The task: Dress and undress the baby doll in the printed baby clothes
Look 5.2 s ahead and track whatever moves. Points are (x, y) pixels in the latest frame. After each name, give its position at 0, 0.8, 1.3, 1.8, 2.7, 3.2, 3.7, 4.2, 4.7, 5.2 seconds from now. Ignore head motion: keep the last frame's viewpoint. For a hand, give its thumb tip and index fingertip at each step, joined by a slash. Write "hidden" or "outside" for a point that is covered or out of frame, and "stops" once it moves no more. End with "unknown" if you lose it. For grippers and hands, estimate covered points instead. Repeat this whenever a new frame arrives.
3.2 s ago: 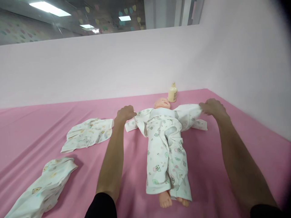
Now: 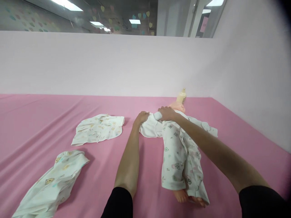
baby doll: (177, 115) (178, 115) (179, 115) (176, 115) (173, 115) (173, 115) (173, 115) (169, 113) (166, 113) (165, 112)
white baby shirt with green prints: (152, 127) (152, 127) (151, 126) (151, 127) (151, 128) (195, 126) (193, 125) (195, 125) (198, 126) (201, 128)
left hand: (150, 113)/(148, 117) (142, 114)/(142, 117) (144, 119)/(143, 119) unknown
right hand: (160, 119)/(159, 114) (155, 117)/(153, 113) (157, 111)/(155, 107) (152, 112)/(152, 107) (177, 108)/(174, 106) (209, 124)/(209, 127) (212, 125)/(215, 126) (215, 130)/(214, 132) (220, 130)/(218, 130) (237, 130)/(234, 130)

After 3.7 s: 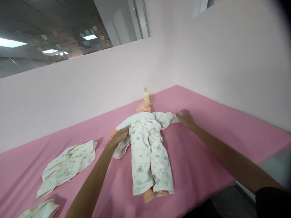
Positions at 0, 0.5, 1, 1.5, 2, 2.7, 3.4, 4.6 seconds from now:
baby doll: (144, 116) (139, 117) (137, 118) (136, 118) (141, 118) stops
white baby shirt with green prints: (163, 119) (164, 119) (166, 118) (170, 119) (170, 123) (172, 122) (172, 127) (177, 128)
left hand: (131, 128)/(131, 134) (154, 116)/(155, 116) (156, 122)/(157, 115) (156, 122)/(157, 114) (164, 118)/(165, 118) (165, 121)/(171, 117) (168, 121)/(170, 119) (169, 119)/(167, 116)
right hand: (176, 113)/(180, 112) (181, 116)/(181, 118) (183, 115)/(183, 115) (195, 109)/(195, 110) (171, 115)/(176, 114) (186, 116)/(184, 116) (171, 120)/(173, 121) (183, 118)/(183, 120)

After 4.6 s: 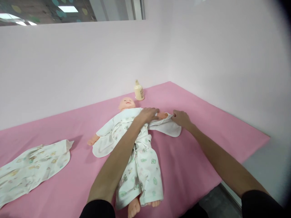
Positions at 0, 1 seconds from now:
left hand: (160, 117)/(158, 114) (137, 111)/(138, 111)
right hand: (174, 117)/(174, 118) (149, 121)/(149, 124)

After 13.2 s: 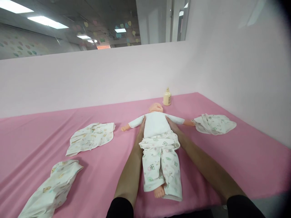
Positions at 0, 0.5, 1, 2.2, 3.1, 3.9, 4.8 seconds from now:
white baby pants with green prints: (161, 162) (161, 162) (161, 162) (164, 168) (165, 171) (169, 184) (173, 203)

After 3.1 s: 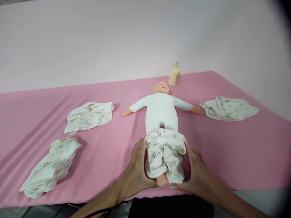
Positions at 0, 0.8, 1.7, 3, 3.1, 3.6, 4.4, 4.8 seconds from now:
white baby pants with green prints: (165, 154) (169, 166) (171, 184) (171, 190) (171, 190) (173, 190) (173, 212) (176, 189)
left hand: (158, 183)/(143, 138) (163, 179)/(152, 161) (162, 188)/(146, 163) (159, 186)/(150, 163) (161, 188)/(154, 163) (161, 185)/(154, 165) unknown
right hand: (176, 184)/(186, 140) (178, 184)/(181, 156) (179, 189)/(183, 172) (181, 192)/(174, 170) (181, 191)/(173, 167) (180, 191)/(174, 163) outside/(179, 198) (220, 193)/(201, 171)

